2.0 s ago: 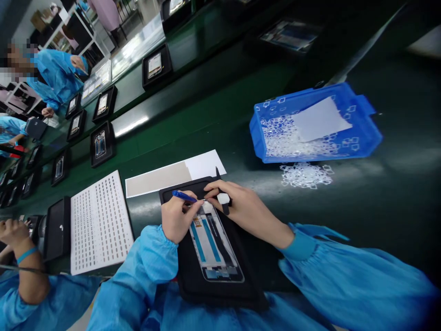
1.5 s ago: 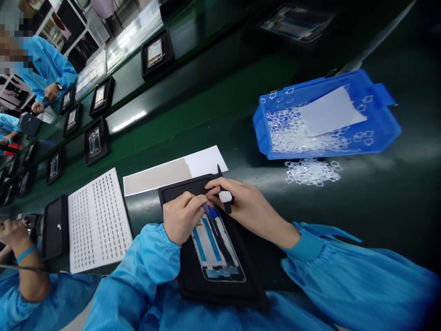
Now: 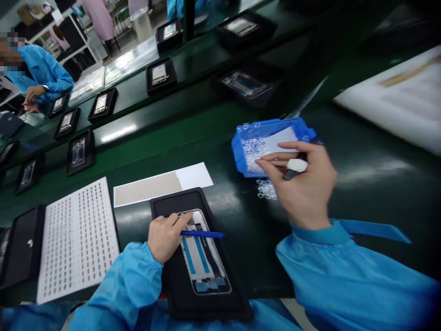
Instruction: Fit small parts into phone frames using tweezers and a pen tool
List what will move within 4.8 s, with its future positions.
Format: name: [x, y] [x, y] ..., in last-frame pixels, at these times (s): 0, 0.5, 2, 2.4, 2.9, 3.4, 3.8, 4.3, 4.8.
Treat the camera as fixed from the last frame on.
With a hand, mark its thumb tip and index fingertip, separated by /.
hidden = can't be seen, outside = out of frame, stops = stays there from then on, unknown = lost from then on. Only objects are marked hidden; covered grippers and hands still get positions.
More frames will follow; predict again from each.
blue pen tool: [201, 234] [201, 234] [191, 194] [187, 194] [192, 195] [193, 197] [199, 201] [203, 203] [176, 209]
black tweezers with white wrap: [298, 165] [283, 161] [198, 169] [226, 175] [221, 208] [221, 208] [221, 208] [222, 211] [239, 213]
left hand: [180, 221]/[190, 213] [180, 222]/[190, 213] [181, 192]/[182, 187] [174, 191]/[178, 188] [190, 207]/[188, 211] [189, 209]/[190, 213] [191, 211]/[191, 212] [191, 211]/[190, 209] [173, 216]/[173, 209]
right hand: [256, 162]/[278, 147] [265, 165]/[263, 152] [183, 171]/[192, 172] [207, 170]/[217, 175] [200, 204]/[213, 211] [201, 204]/[213, 214] [201, 204]/[212, 214] [203, 208]/[211, 214] [213, 207]/[221, 211]

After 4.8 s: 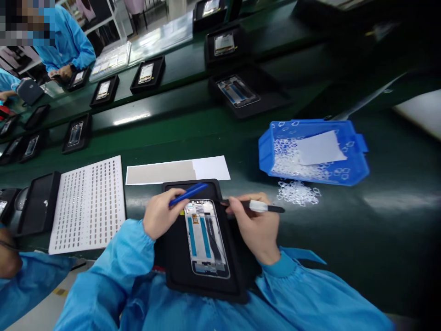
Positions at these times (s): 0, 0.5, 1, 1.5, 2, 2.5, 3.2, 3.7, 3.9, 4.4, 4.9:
blue pen tool: [187, 194] [165, 264] [107, 131] [212, 106] [194, 99] [154, 257] [206, 289] [75, 184] [76, 181] [77, 182] [134, 194]
black tweezers with white wrap: [255, 206] [259, 210] [225, 202] [211, 201] [215, 195] [250, 191] [219, 196] [209, 208] [206, 205] [202, 209] [199, 194]
black tray with phone frame: [205, 239] [205, 236] [130, 125] [111, 123] stops
black tray with phone frame: [243, 92] [243, 92] [243, 92] [248, 78] [231, 84] [190, 225] [198, 242] [195, 236] stops
left hand: [184, 199]/[185, 194] [164, 262]/[156, 229] [114, 136]/[112, 135] [214, 113]/[205, 115] [194, 113]/[191, 110] [147, 251]/[149, 223] [203, 276]/[203, 259] [86, 173]/[88, 177] [90, 179]/[85, 177] [90, 176]/[85, 178] [157, 191]/[148, 191]
right hand: [229, 196]/[235, 202] [246, 196]/[233, 188] [215, 195]/[205, 185] [205, 195]/[193, 191] [211, 194]/[198, 186] [239, 179]/[239, 169] [206, 191]/[205, 180] [197, 207]/[193, 200] [193, 206]/[188, 200] [190, 210]/[184, 203] [176, 198]/[180, 186]

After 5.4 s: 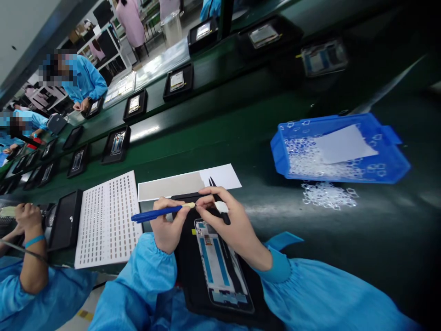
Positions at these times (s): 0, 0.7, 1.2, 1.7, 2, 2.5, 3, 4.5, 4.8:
blue pen tool: [162, 212] [164, 204] [175, 207] [173, 207] [175, 210] [186, 211] [198, 218] [211, 209] [214, 202]
black tweezers with white wrap: [220, 202] [355, 155] [260, 197] [260, 198] [256, 200] [246, 207] [241, 214] hidden [228, 172]
left hand: [186, 205]/[175, 206] [189, 204]/[175, 203] [198, 209]/[187, 207] [196, 211]/[187, 207] [197, 212]/[191, 209] [204, 214]/[203, 215] [215, 218]/[214, 218] [195, 199]/[202, 190] [201, 192]/[205, 191]
right hand: [199, 205]/[201, 194] [327, 154]/[325, 144] [234, 194]/[237, 189] [235, 193]/[237, 189] [238, 192]/[234, 189] [229, 204]/[225, 200] [227, 213]/[221, 211] unknown

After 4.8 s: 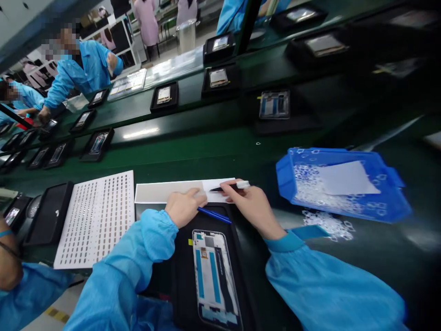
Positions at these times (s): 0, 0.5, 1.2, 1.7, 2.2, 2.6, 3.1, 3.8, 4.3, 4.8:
blue pen tool: [214, 215] [215, 214] [213, 217] [217, 221] [219, 224] [179, 233] [176, 267] [127, 223] [125, 133] [226, 133]
black tweezers with white wrap: [233, 187] [231, 186] [251, 235] [251, 234] [249, 239] [314, 242] [339, 258] [386, 270] outside [385, 275]
black tray with phone frame: [214, 271] [214, 271] [214, 271] [214, 271] [214, 271] [213, 269] [204, 265] [170, 230] [144, 135] [132, 138]
black tray with phone frame: [277, 109] [277, 109] [277, 109] [277, 109] [277, 109] [277, 109] [277, 109] [277, 109] [277, 109] [233, 114]
left hand: [202, 202]/[205, 201] [203, 202]/[206, 200] [211, 228]/[210, 232] [211, 230]/[208, 231] [211, 230]/[208, 230] [186, 232]/[187, 228] [172, 267]/[165, 241] [147, 223]/[140, 209] [137, 140]/[132, 139] [222, 142]/[220, 134]
right hand: [219, 184]/[221, 188] [216, 183]/[223, 188] [229, 226]/[235, 238] [229, 227]/[233, 239] [227, 230]/[233, 241] [303, 226]/[273, 221] [321, 245]/[301, 232] [363, 263]/[352, 237] [383, 263]/[395, 253] [378, 260]/[360, 241]

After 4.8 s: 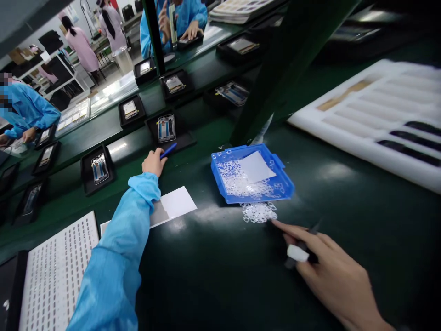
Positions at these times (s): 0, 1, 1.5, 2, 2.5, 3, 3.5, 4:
blue pen tool: [167, 151] [147, 262] outside [37, 278] [39, 261] [43, 259] [30, 271] [95, 282]
black tweezers with white wrap: [299, 250] [314, 249] [319, 252] [220, 234] [163, 224] [164, 229] [165, 231] [156, 263]
black tray with phone frame: [170, 131] [182, 328] [173, 302] [173, 302] [177, 284] [180, 281] [183, 281] [181, 304]
left hand: [167, 160]/[163, 152] outside outside [60, 257]/[58, 258] [58, 254]/[55, 251] [63, 254]/[59, 252] [51, 254]/[50, 256] [121, 270]/[115, 269]
right hand: [291, 238]/[277, 223] [285, 240]/[286, 225] [295, 246]/[289, 225] unknown

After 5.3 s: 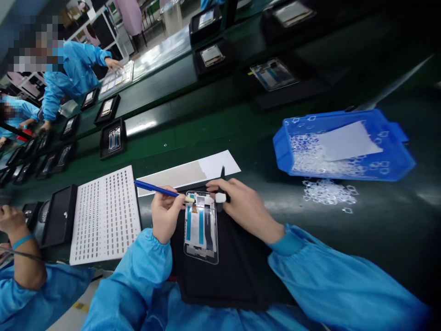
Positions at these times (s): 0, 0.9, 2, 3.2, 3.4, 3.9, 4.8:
blue pen tool: [163, 190] [184, 207] [208, 236] [217, 198] [217, 198] [199, 197] [202, 199]
black tweezers with white wrap: [220, 192] [215, 212] [216, 214] [233, 164] [234, 165] [235, 210] [232, 211]
left hand: [184, 194]/[173, 193] [198, 207]/[196, 208] [189, 221]/[198, 213] [208, 190]/[208, 181] [209, 190]/[209, 181] [195, 202]/[195, 207] unknown
right hand: [221, 193]/[207, 188] [219, 212]/[199, 201] [219, 212]/[199, 202] [216, 165]/[225, 168] [215, 164]/[224, 168] [216, 203]/[225, 213] [213, 206]/[221, 216]

